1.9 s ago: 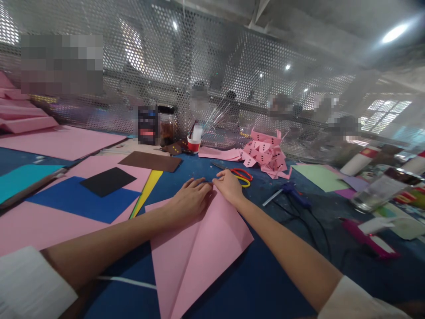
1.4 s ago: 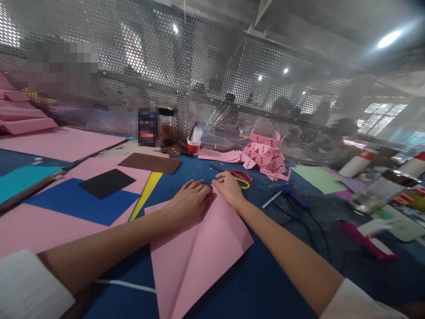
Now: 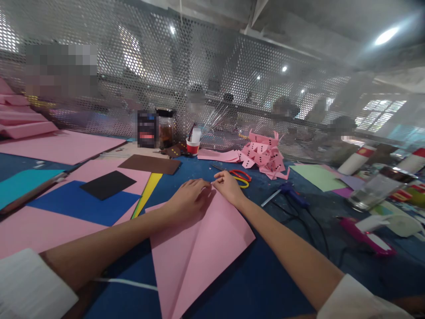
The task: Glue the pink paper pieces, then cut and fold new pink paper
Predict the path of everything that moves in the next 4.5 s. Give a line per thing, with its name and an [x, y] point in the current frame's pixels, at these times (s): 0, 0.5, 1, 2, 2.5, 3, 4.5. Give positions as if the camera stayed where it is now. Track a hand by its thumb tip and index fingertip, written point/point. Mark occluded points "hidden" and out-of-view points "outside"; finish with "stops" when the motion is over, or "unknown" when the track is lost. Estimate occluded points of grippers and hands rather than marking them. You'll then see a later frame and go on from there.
left hand: [210, 192]/[212, 190] [201, 185]/[205, 179] [201, 184]/[205, 179] [200, 185]/[203, 186] [200, 184]/[204, 186] [202, 187]/[203, 188] [205, 188]/[206, 182]
right hand: [215, 183]/[216, 177] [212, 178]/[213, 173] [210, 178]/[209, 180] [207, 184]/[206, 184] [207, 183]/[206, 183] [208, 183]/[211, 188] [210, 181]/[212, 186]

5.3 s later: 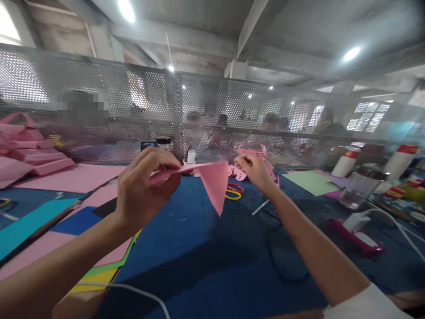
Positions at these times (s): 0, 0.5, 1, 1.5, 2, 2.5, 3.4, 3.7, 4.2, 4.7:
folded pink paper sheet: [207, 175] [196, 219] [195, 220] [193, 218] [195, 215] stops
scissors with red and yellow handles: [231, 190] [226, 189] [227, 190] [234, 195] [266, 256] [260, 297] [251, 284] stops
left hand: [178, 171]/[180, 168] [177, 235]/[192, 232] [178, 237]/[191, 237] [177, 235]/[193, 231] [173, 233]/[190, 224] [174, 233]/[190, 224] [176, 233]/[189, 228] stops
right hand: [238, 159]/[234, 164] [235, 195]/[233, 190] [237, 192]/[235, 189] [239, 201]/[243, 201] [278, 300]/[267, 295] outside outside outside outside outside

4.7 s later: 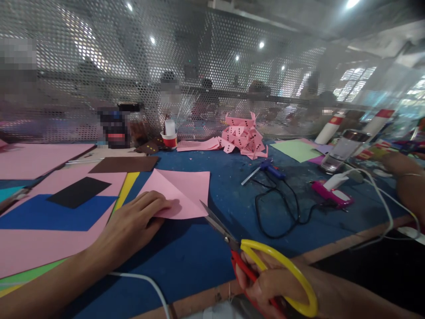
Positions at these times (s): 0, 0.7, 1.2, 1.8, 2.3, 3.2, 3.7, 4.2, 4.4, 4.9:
folded pink paper sheet: [181, 191] [181, 192] [181, 193] [182, 193] [185, 193] [184, 197] [179, 195] [181, 190] [186, 189] [176, 181]
scissors with red and yellow handles: [239, 248] [238, 249] [238, 249] [240, 249] [241, 247] [251, 252] [252, 254] [278, 248] [245, 201] [208, 177]
left hand: [157, 213]/[172, 207] [158, 214]/[172, 207] [158, 214]/[171, 207] [174, 219]/[177, 209] [174, 192]/[185, 180] [192, 218]/[188, 237] [193, 208]/[198, 208] [191, 211]/[189, 211] [193, 210]/[193, 208] [192, 203]/[194, 201]
right hand: [255, 304]/[248, 292] [254, 301]/[245, 289] [248, 298]/[245, 295] [254, 295]/[242, 290] [256, 291]/[244, 286] [273, 312]/[253, 290] [275, 316]/[254, 293] [280, 291]/[271, 288] [230, 233]/[236, 227] [196, 201]/[205, 191]

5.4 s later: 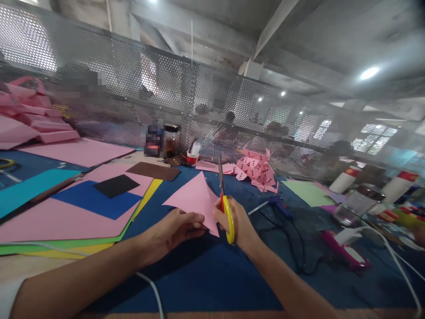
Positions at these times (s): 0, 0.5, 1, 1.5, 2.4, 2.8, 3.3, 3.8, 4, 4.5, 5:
folded pink paper sheet: [197, 198] [207, 194] [204, 185] [188, 174] [173, 165] stops
scissors with red and yellow handles: [224, 197] [232, 195] [231, 196] [217, 218] [204, 229] [206, 228] [207, 224] stops
left hand: [206, 217]/[201, 220] [206, 214]/[210, 215] [203, 213]/[204, 207] [183, 184]/[179, 182] [176, 177]/[176, 175] [179, 180]/[179, 177] [183, 183]/[174, 184] [183, 182]/[179, 181] stops
right hand: [212, 211]/[215, 208] [213, 208]/[219, 204] [211, 208]/[218, 205] [202, 240]/[198, 240] [197, 253]/[196, 261] [197, 250]/[198, 260] [199, 246]/[198, 250] [197, 246]/[201, 256] [199, 245]/[204, 256] [202, 246]/[208, 257] [202, 244]/[209, 256]

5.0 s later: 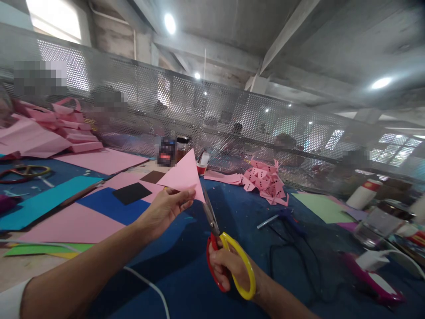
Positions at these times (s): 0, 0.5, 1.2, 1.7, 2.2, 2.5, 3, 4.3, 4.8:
folded pink paper sheet: [186, 175] [185, 175] [186, 175] [186, 174] [187, 175] [186, 175] [186, 175] [170, 163] [178, 161]
scissors with red and yellow handles: [217, 234] [217, 234] [217, 234] [217, 234] [217, 234] [217, 234] [217, 234] [223, 232] [222, 197]
left hand: [195, 192]/[194, 190] [194, 192]/[194, 190] [194, 192]/[193, 189] [194, 192]/[193, 190] [194, 192]/[192, 190] [194, 191]/[192, 189] [193, 192]/[192, 190] [179, 175]/[178, 172] [184, 182]/[185, 178]
right hand: [211, 256]/[218, 270] [211, 256]/[219, 270] [211, 255]/[220, 271] [210, 257]/[220, 272] [210, 257]/[218, 272] [210, 255]/[219, 271] [209, 254]/[219, 272] [216, 252]/[218, 263] [222, 200]/[226, 197]

